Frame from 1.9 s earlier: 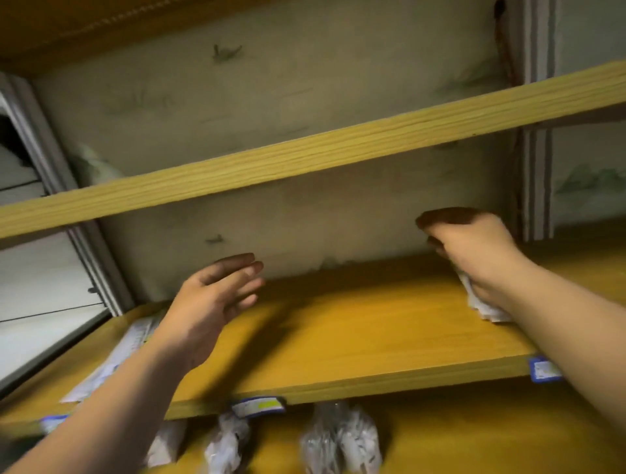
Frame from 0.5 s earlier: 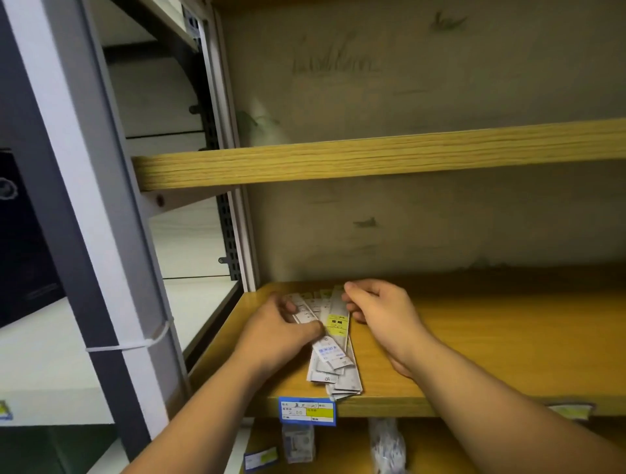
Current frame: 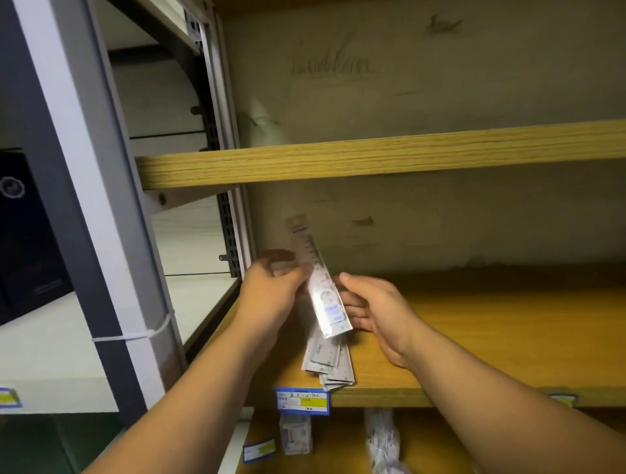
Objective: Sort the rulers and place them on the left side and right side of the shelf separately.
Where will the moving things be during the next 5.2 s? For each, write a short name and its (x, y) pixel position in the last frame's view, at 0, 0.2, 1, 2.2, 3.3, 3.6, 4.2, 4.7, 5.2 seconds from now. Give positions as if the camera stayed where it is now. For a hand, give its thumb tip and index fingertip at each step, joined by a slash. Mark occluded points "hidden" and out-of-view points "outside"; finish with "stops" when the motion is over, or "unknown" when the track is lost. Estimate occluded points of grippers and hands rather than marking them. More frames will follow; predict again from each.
clear ruler with blue print: (318, 277) (347, 271) (389, 282) (487, 295) (525, 338) stops
clear ruler with blue print: hidden hidden hidden hidden hidden hidden (312, 335) (316, 327) (291, 304)
ruler with yellow label: (325, 274) (321, 253) (311, 273) (348, 283) (345, 277) (343, 277) (431, 354) stops
left hand: (309, 266)/(298, 255) (334, 255)/(333, 247) (295, 291)/(296, 288) (332, 306)/(339, 292) (333, 305)/(337, 290) (334, 302)/(334, 289) (315, 291)/(314, 283) (324, 322)/(306, 316) (293, 303)/(296, 300)
right hand: (340, 278)/(329, 283) (351, 286)/(340, 283) (392, 298)/(379, 291) (489, 305)/(477, 304) (360, 303)/(356, 290) (350, 306)/(337, 298) (396, 318)/(399, 314) (407, 282)/(399, 281) (410, 282)/(401, 283)

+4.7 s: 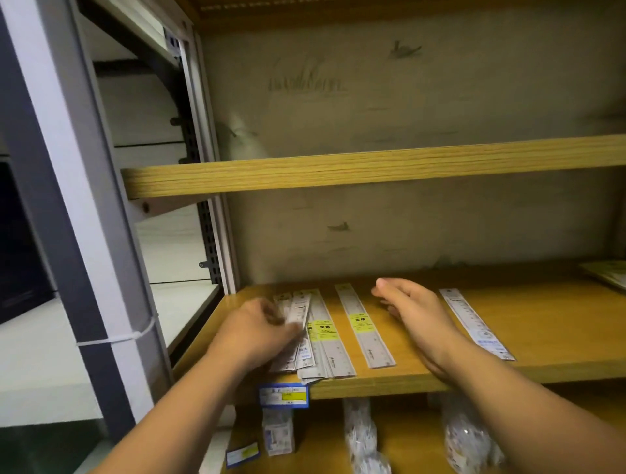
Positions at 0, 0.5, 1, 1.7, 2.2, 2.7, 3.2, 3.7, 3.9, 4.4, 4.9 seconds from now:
clear ruler with blue print: (294, 325) (272, 305) (275, 289) (368, 271) (379, 275) (382, 277) (387, 278) (497, 267) (597, 268) outside outside
clear ruler with blue print: (304, 352) (304, 352) (304, 352) (304, 352) (304, 352) (301, 279) (297, 281) (319, 270) (366, 257) (451, 273) (515, 278)
left hand: (302, 321)/(286, 316) (272, 305)/(275, 302) (272, 304)/(277, 293) (361, 290)/(365, 280) (299, 292)/(265, 316) (286, 284)/(288, 290) (288, 295)/(291, 290) (300, 284)/(300, 275) (340, 274)/(341, 268) (432, 286)/(434, 282) (513, 283)/(515, 279)
right hand: (377, 281)/(371, 281) (380, 281)/(372, 282) (387, 273)/(374, 276) (370, 292)/(356, 286) (373, 298)/(362, 295) (375, 297)/(363, 297) (377, 298)/(367, 293) (441, 287)/(431, 281) (481, 291)/(470, 282) (487, 312)/(478, 306) (515, 290)/(494, 287)

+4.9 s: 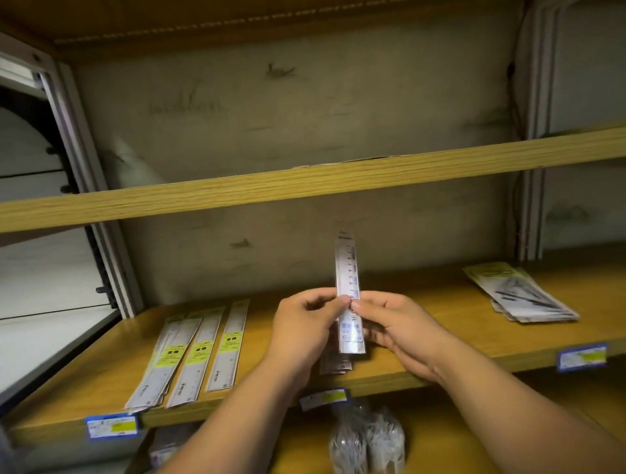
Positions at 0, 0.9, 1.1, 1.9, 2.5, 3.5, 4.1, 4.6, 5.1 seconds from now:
clear ruler with blue print: (348, 292) (339, 337) stops
clear ruler with blue print: hidden hidden hidden hidden (137, 358) (135, 357) (120, 314) (129, 327) (130, 326)
ruler with yellow label: (168, 357) (168, 357) (168, 357) (168, 357) (118, 313) (217, 309) (219, 309) (233, 314) (235, 339)
left hand: (346, 297)/(351, 293) (142, 321)/(156, 314) (117, 323)/(134, 315) (162, 350)/(148, 329) (102, 329)/(107, 326) (143, 353)/(129, 346) (122, 322)/(132, 325) (127, 328)/(140, 324) (128, 328)/(140, 324)
right hand: (351, 303)/(336, 301) (342, 291)/(340, 290) (304, 271)/(297, 291) (236, 285)/(227, 302) (232, 291)/(225, 303) (219, 318)/(216, 311) (219, 316)/(217, 307) (233, 319)/(227, 315) (237, 333)/(235, 325)

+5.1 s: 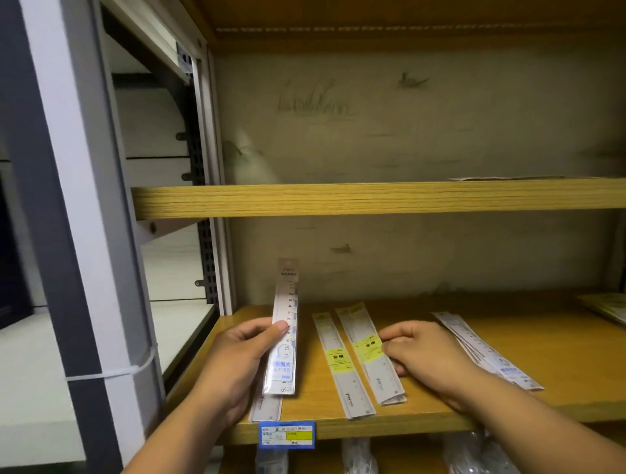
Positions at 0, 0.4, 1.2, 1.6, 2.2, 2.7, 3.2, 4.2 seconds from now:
clear ruler with blue print: (284, 326) (278, 324) (414, 296) (468, 305) (489, 341) (493, 350) stops
ruler with yellow label: (266, 407) (266, 407) (266, 407) (266, 407) (292, 342) (265, 358) (272, 302) (349, 295)
left hand: (286, 329)/(289, 325) (276, 321)/(281, 319) (411, 299)/(418, 299) (431, 302)/(433, 299) (303, 349)/(274, 330) (285, 382)/(255, 348) (279, 318)/(275, 304) (356, 310)/(351, 297)
right hand: (382, 343)/(376, 335) (395, 329)/(383, 327) (435, 314)/(419, 312) (484, 326)/(472, 322) (505, 347)/(494, 346) (516, 331)/(501, 326) (428, 298)/(419, 292) (378, 325)/(366, 315)

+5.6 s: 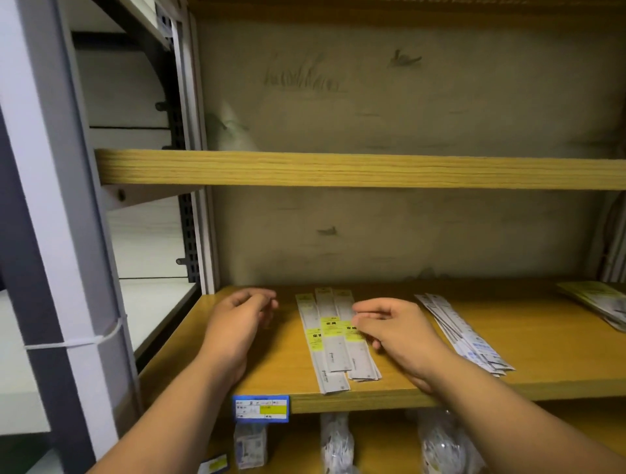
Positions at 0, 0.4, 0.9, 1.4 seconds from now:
ruler with yellow label: (315, 340) (315, 340) (322, 325) (329, 310)
left hand: (264, 299)/(277, 295) (280, 299)/(290, 293) (381, 309)/(366, 301) (363, 327)/(335, 317)
right hand: (357, 321)/(352, 309) (369, 319)/(362, 314) (541, 328)/(535, 324) (550, 338)/(541, 334)

